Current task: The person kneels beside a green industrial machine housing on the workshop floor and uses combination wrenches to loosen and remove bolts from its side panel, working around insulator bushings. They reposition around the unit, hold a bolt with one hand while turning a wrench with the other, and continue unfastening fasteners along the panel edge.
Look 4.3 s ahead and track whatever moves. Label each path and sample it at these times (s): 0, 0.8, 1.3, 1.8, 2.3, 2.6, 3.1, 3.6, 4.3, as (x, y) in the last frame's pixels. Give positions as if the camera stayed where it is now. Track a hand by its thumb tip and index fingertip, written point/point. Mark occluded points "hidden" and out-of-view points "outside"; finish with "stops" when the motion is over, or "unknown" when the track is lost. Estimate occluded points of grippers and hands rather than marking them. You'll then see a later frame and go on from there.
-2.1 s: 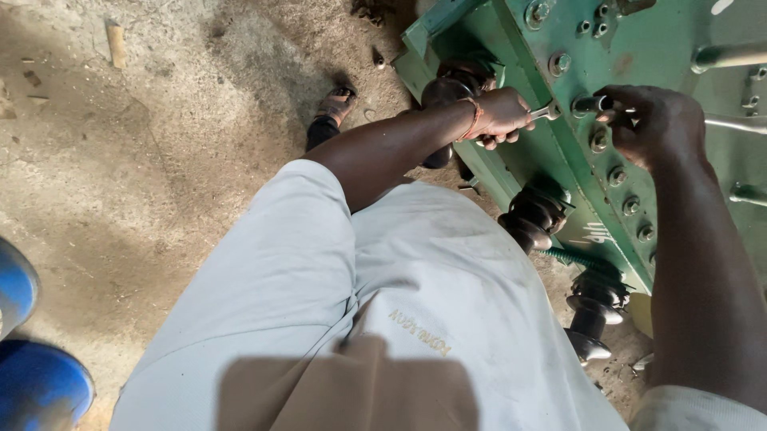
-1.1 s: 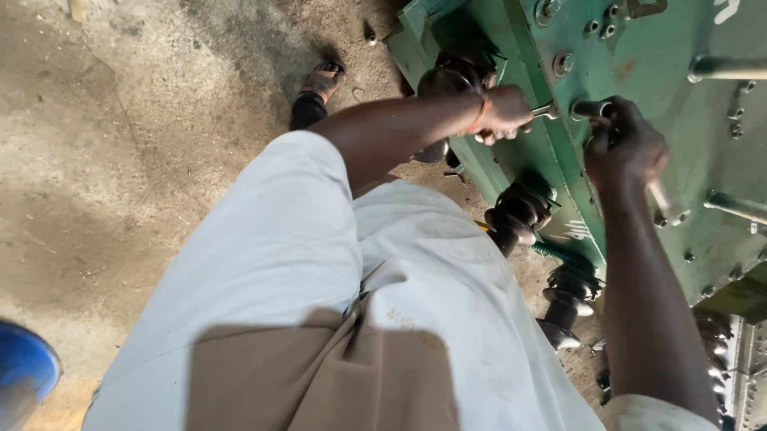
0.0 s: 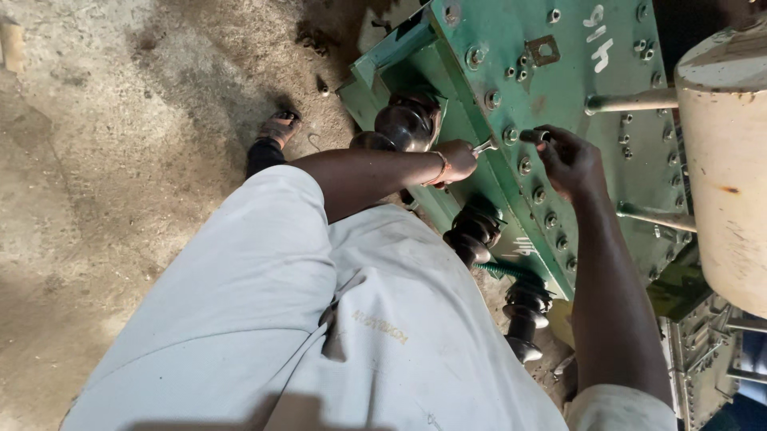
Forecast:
short silver open-ended wrench: (475, 152) (470, 143) (478, 190) (471, 151) (474, 150) (475, 155) (488, 172) (481, 167) (471, 146)
long silver offset ring wrench: (573, 171) (579, 129) (549, 170) (571, 158) (571, 163) (568, 172) (535, 190) (534, 203) (551, 176)
left hand: (476, 156)/(475, 165) (470, 147)/(468, 156) (477, 195)/(476, 203) (471, 164)/(470, 173) (476, 158)/(473, 167) (478, 171)/(476, 179) (500, 187)/(501, 189) (486, 187)/(485, 196) (456, 159)/(455, 167)
right hand: (538, 141)/(540, 131) (542, 147)/(520, 127) (527, 148)/(524, 131) (532, 146)/(528, 124) (532, 146)/(524, 128) (531, 149)/(523, 128) (521, 141)/(526, 138) (525, 135)/(516, 137) (531, 151)/(527, 135)

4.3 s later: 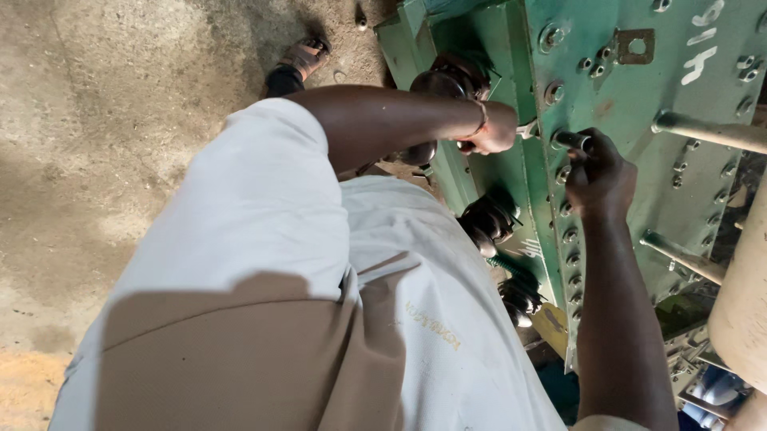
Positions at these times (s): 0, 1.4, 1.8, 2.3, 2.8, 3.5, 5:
short silver open-ended wrench: (513, 132) (503, 152) (514, 142) (512, 143) (513, 146) (509, 164) (467, 152)
long silver offset ring wrench: (592, 192) (587, 192) (596, 186) (594, 186) (590, 192) (577, 205) (639, 177)
left hand: (492, 143)/(489, 151) (495, 163)/(493, 172) (514, 149)/(506, 156) (523, 152)/(510, 162) (505, 153)/(502, 158) (508, 173)/(505, 182) (475, 161)/(467, 174)
right hand: (580, 157)/(581, 138) (579, 169)/(578, 140) (587, 164)/(578, 141) (587, 170)/(581, 142) (578, 164)/(578, 144) (568, 169)/(571, 163) (569, 143)/(571, 119)

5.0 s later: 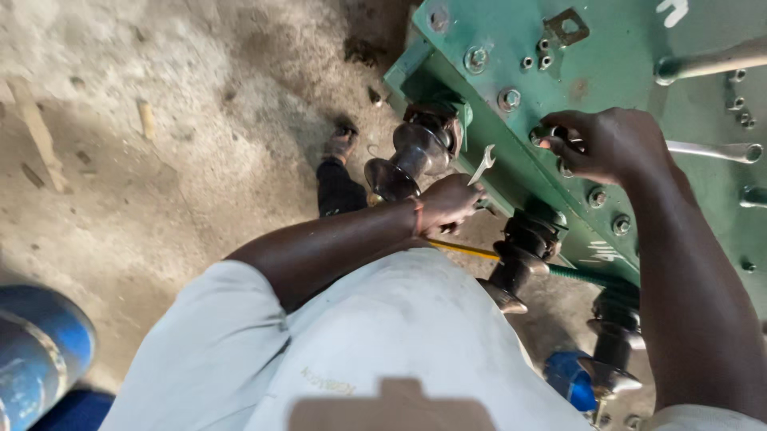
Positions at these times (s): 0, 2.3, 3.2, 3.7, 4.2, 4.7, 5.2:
short silver open-ended wrench: (473, 181) outside (424, 21) (418, 38) (376, 53) (417, 55) (392, 102)
long silver offset ring wrench: (653, 144) (196, 274) (429, 173) (508, 100) (545, 33) (536, 24) (510, 96)
left hand: (484, 186)/(483, 200) outside (447, 32)/(438, 53) (442, 6)/(440, 57) (392, 55)/(406, 64) (416, 56)/(417, 75) (428, 89)/(444, 98)
right hand: (555, 139)/(550, 116) (234, 304)/(220, 303) (428, 92)/(448, 101) (452, 37)/(471, 40) (452, 52)/(453, 33) (464, 61)/(456, 34) (453, 65)/(464, 57)

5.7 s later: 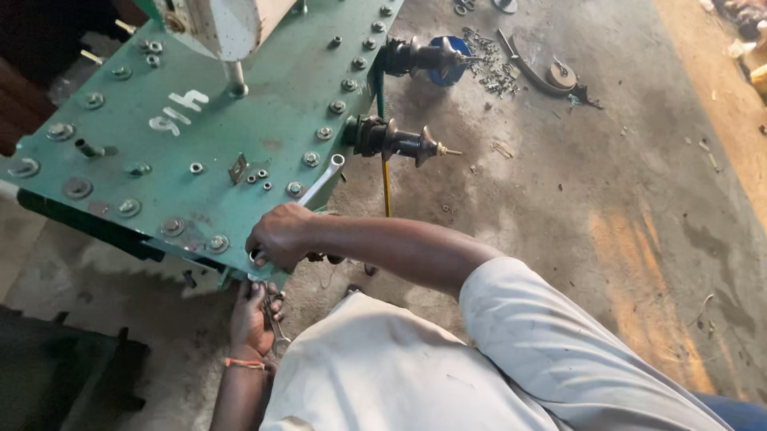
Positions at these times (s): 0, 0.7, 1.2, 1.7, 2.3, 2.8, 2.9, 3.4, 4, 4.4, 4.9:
short silver open-ended wrench: (272, 318) (262, 307) (276, 305) (281, 307) (282, 304) (282, 305) (287, 302) (287, 303) (285, 306) (283, 304) (263, 310)
long silver offset ring wrench: (302, 204) (298, 201) (299, 204) (311, 283) (312, 274) (301, 294) (263, 332) (197, 324) (218, 201) (215, 201) (219, 195)
left hand: (260, 283)/(262, 274) (252, 269)/(255, 257) (250, 261)/(257, 256) (259, 260)/(264, 257) (255, 263)/(261, 258) (251, 256)/(257, 253) (249, 258)/(258, 251) (253, 261)/(259, 258) (254, 269)/(259, 259) (254, 272)/(261, 257) (250, 267)/(269, 255)
right hand: (264, 266)/(251, 253) (263, 263)/(249, 251) (259, 266)/(253, 254) (238, 262)/(260, 263) (248, 265)/(242, 258) (235, 277)/(251, 273) (223, 262)/(242, 268) (241, 292)/(232, 278) (225, 234)/(235, 236) (241, 269)/(224, 242) (262, 266)/(245, 253)

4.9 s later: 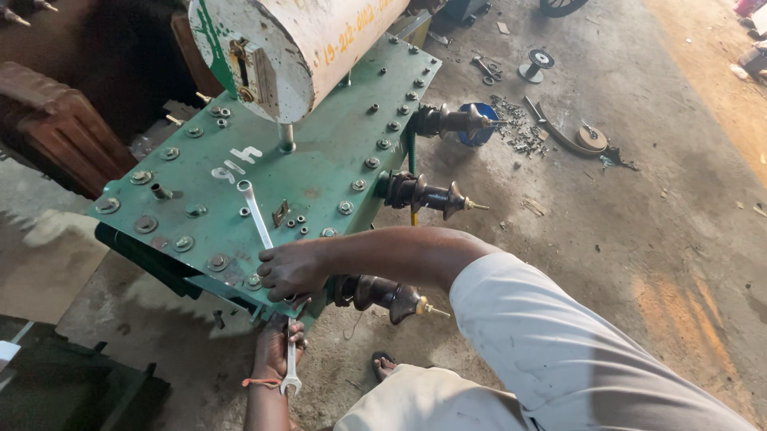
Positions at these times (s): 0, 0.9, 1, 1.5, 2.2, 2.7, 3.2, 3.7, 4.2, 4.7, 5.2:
short silver open-ended wrench: (291, 353) (306, 352) (306, 352) (304, 359) (297, 405) (293, 388) (289, 370) (299, 360) (291, 361) (286, 360) (278, 359)
long silver offset ring wrench: (265, 238) (349, 314) (350, 312) hidden hidden hidden hidden (348, 291) (345, 291) (344, 290) (344, 283)
left hand: (283, 308)/(302, 298) (285, 302)/(292, 307) (283, 300)/(290, 307) (286, 307)/(289, 314) (259, 382)/(277, 365) (277, 392)/(274, 382) (293, 348)/(291, 325) (290, 320)/(300, 330) (279, 320)/(284, 316) (279, 315)/(286, 311) (277, 309)/(285, 307)
right hand: (295, 308)/(281, 293) (279, 316)/(295, 314) (277, 314)/(297, 313) (275, 311)/(299, 310) (290, 315)/(294, 309) (288, 316)/(290, 308) (290, 317)/(292, 305) stops

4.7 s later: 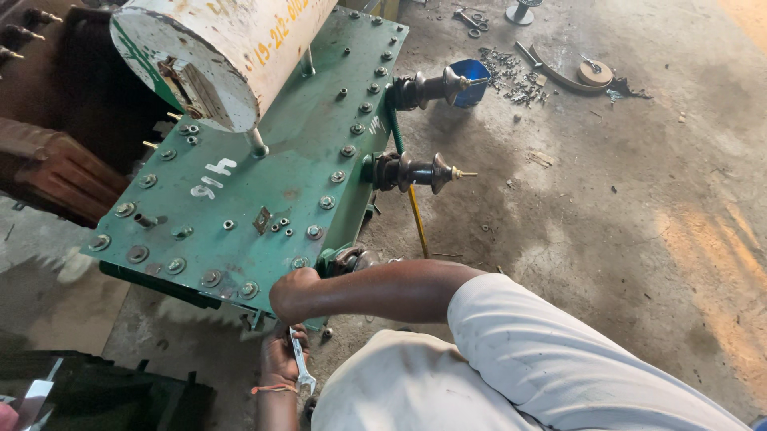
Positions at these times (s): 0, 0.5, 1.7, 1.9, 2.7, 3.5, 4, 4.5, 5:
short silver open-ended wrench: (298, 356) (290, 356) (300, 351) (300, 353) (311, 345) (299, 347) stops
long silver offset ring wrench: (340, 281) (338, 275) (339, 269) (339, 268) (337, 335) (338, 327) stops
left hand: (284, 315)/(291, 310) (281, 310)/(289, 306) (284, 308)/(290, 305) (287, 306)/(293, 306) (297, 295)/(304, 296) (285, 297)/(291, 297) (286, 302)/(290, 299) stops
right hand: (296, 317)/(295, 306) (297, 316)/(296, 305) (297, 311)/(297, 303) (298, 309)/(297, 302) (278, 311)/(296, 283) (283, 304)/(294, 280) stops

